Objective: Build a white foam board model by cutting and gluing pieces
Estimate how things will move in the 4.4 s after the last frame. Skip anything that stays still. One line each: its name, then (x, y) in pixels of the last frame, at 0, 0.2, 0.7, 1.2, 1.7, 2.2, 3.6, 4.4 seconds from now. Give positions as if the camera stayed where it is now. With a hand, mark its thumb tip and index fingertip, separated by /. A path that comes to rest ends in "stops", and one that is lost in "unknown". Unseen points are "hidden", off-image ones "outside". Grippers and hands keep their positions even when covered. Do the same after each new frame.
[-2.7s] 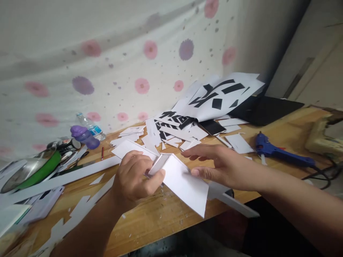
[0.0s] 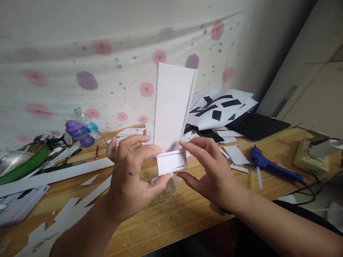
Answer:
white foam board model: (171, 132) (179, 129) (185, 143) (197, 143) (189, 146) (179, 151) (175, 146) (171, 142)
right hand: (181, 169)/(179, 144) (179, 169)/(176, 153) (193, 164)/(197, 147) (202, 165)/(208, 147) (193, 164)/(198, 149) (176, 177)/(179, 160) (215, 163)/(211, 161) (210, 171)/(201, 165)

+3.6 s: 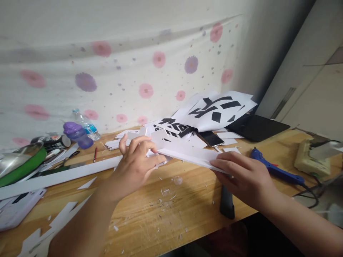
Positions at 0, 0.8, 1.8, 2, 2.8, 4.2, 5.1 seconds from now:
white foam board model: (174, 148) (171, 144) (161, 141) (160, 147) (178, 165) (160, 187) (165, 188)
left hand: (154, 159)/(164, 162) (153, 152)/(148, 147) (154, 151)/(143, 145) (150, 150)/(143, 146) (170, 172)/(174, 166) (152, 178)/(151, 172) (154, 183)/(154, 175)
right hand: (216, 166)/(211, 164) (211, 174)/(201, 168) (177, 198)/(170, 179) (167, 211)/(163, 182) (206, 156)/(205, 138) (214, 152)/(211, 141) (203, 165)/(197, 163)

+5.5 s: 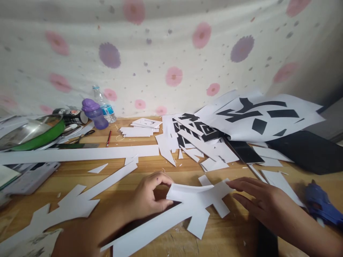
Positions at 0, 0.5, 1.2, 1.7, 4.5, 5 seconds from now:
long white foam strip: (80, 153) (80, 153) (80, 153) (80, 153) (80, 153) (72, 147)
left hand: (171, 199)/(173, 188) (173, 201)/(173, 189) (170, 197)/(171, 185) (172, 197)/(170, 184) (161, 191)/(165, 164) unknown
right hand: (235, 193)/(226, 184) (233, 201)/(222, 190) (236, 211)/(223, 203) (233, 216)/(223, 208) (226, 211)/(221, 214) (236, 214)/(224, 206)

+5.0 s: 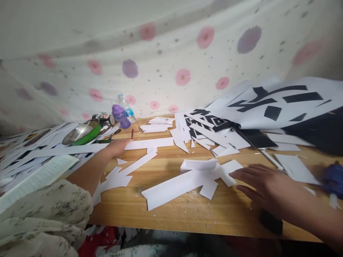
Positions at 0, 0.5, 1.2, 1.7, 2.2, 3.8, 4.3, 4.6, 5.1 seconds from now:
long white foam strip: (103, 140) (105, 134) hidden outside (112, 243) (130, 234) (133, 219) (105, 236) (117, 232)
right hand: (240, 182)/(231, 178) (257, 181)/(242, 172) (269, 163)/(258, 123) (227, 184)/(223, 178) (211, 176)/(207, 176) (203, 180)/(198, 180) stops

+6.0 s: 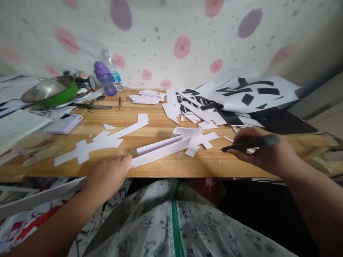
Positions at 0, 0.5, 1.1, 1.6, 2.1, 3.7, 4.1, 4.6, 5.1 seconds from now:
long white foam strip: (110, 173) (81, 180) (74, 181) (71, 181) (67, 181) (93, 182) (108, 212) (101, 232) (84, 143)
black utility knife: (253, 143) (188, 161) (163, 167) (159, 174) (153, 174) (224, 157) (254, 158) stops
left hand: (130, 164)/(123, 169) (131, 163)/(126, 164) (130, 163)/(128, 163) (127, 164)/(129, 163) (127, 163)/(128, 164) (129, 167)/(122, 172) (153, 195)/(141, 196) (151, 212)/(139, 213) (162, 155)/(144, 156)
right hand: (229, 150)/(233, 144) (169, 169)/(167, 162) (148, 174)/(147, 167) (144, 178)/(142, 171) (140, 176)/(139, 172) (232, 150)/(224, 145) (205, 190)/(199, 156) (210, 199)/(209, 164) (209, 168)/(220, 139)

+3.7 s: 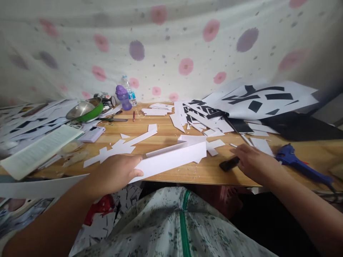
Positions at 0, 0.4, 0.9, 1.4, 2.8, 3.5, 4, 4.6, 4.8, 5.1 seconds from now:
long white foam strip: (113, 178) (122, 191) (119, 195) (110, 141) (103, 116) (103, 130) stops
black utility knife: (230, 163) (257, 162) stops
short white foam rectangle: hidden hidden hidden hidden (223, 138) (229, 149) (243, 172) (251, 181) (249, 185) (217, 189)
left hand: (140, 168)/(134, 172) (158, 189)/(149, 189) (154, 198)/(146, 199) (164, 154)/(150, 154) (147, 130)/(150, 128) (205, 141)/(195, 135) (227, 175)/(217, 165) (235, 189)/(218, 179) (224, 192)/(215, 187) (236, 215)/(226, 179)
right hand: (238, 156)/(230, 151) (204, 190)/(197, 157) (209, 197)/(205, 163) (208, 169)/(214, 142) (224, 152)/(229, 134) (229, 168)/(224, 142) (243, 198)/(233, 162) (252, 207)/(237, 167) (248, 214)/(236, 170) (222, 235)/(214, 178)

